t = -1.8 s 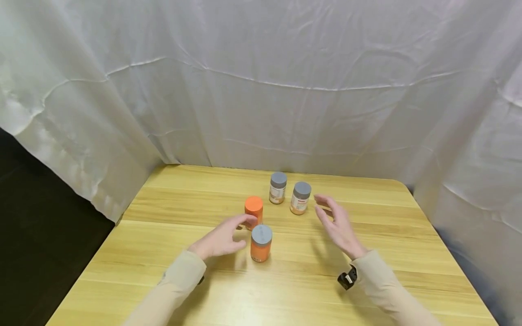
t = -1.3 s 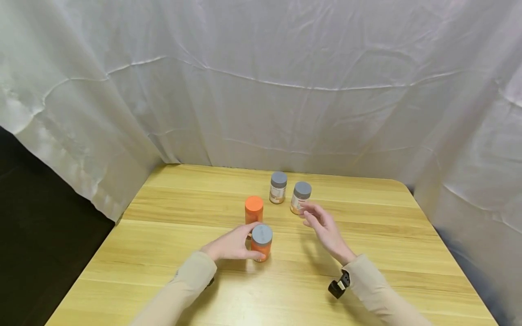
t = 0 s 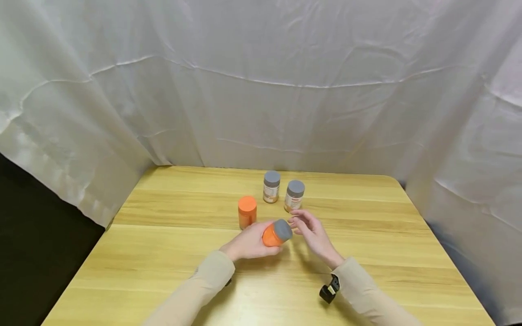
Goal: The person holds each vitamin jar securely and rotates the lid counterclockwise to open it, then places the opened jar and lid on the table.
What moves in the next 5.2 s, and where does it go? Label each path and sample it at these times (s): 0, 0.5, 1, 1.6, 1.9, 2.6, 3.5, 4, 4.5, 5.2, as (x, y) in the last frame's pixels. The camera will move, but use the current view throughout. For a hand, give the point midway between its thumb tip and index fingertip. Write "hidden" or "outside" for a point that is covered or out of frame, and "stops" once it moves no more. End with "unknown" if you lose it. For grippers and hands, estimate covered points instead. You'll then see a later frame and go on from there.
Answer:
orange vitamin jar (gray-lidded): (272, 237) (281, 234) (285, 235) stops
gray jar lid: (282, 230) (294, 228) (298, 230) stops
right hand: (294, 215) (296, 218) (296, 222) (298, 224) (297, 223) (296, 225) (297, 226) (296, 227) (295, 226) (295, 232)

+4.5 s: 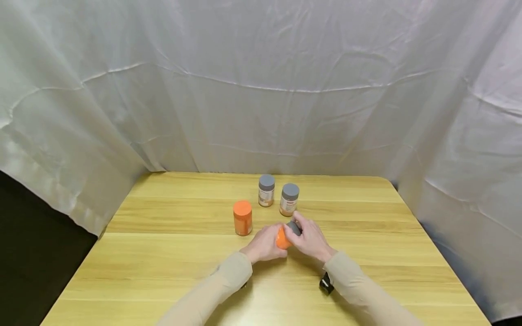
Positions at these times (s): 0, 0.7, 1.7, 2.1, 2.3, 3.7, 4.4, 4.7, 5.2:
left hand: (288, 244) (289, 245) (289, 244) (288, 244) (289, 244) (291, 240) (290, 232) stops
right hand: (291, 229) (290, 234) (292, 239) (295, 242) (295, 243) (294, 220) stops

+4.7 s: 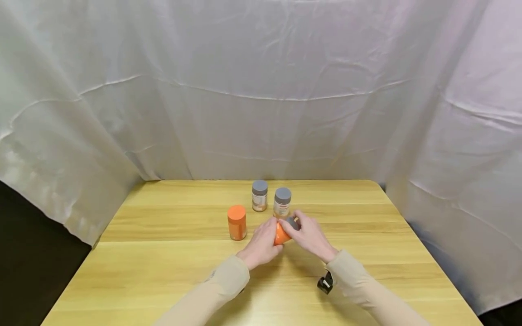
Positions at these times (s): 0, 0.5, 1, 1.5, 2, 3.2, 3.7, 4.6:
right hand: (286, 223) (286, 225) (283, 230) (284, 234) (287, 238) (288, 238) (294, 217) (293, 220)

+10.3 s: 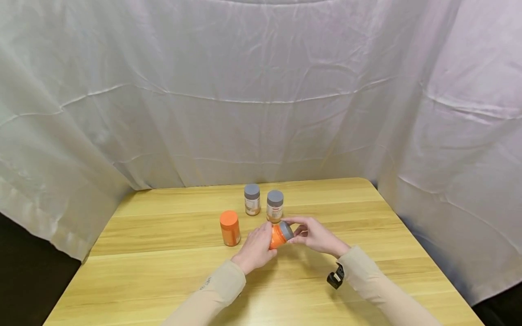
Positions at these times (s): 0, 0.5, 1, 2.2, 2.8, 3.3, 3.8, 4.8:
right hand: (287, 232) (283, 232) (283, 232) (285, 217) (285, 227) (285, 231) (283, 232) (279, 230)

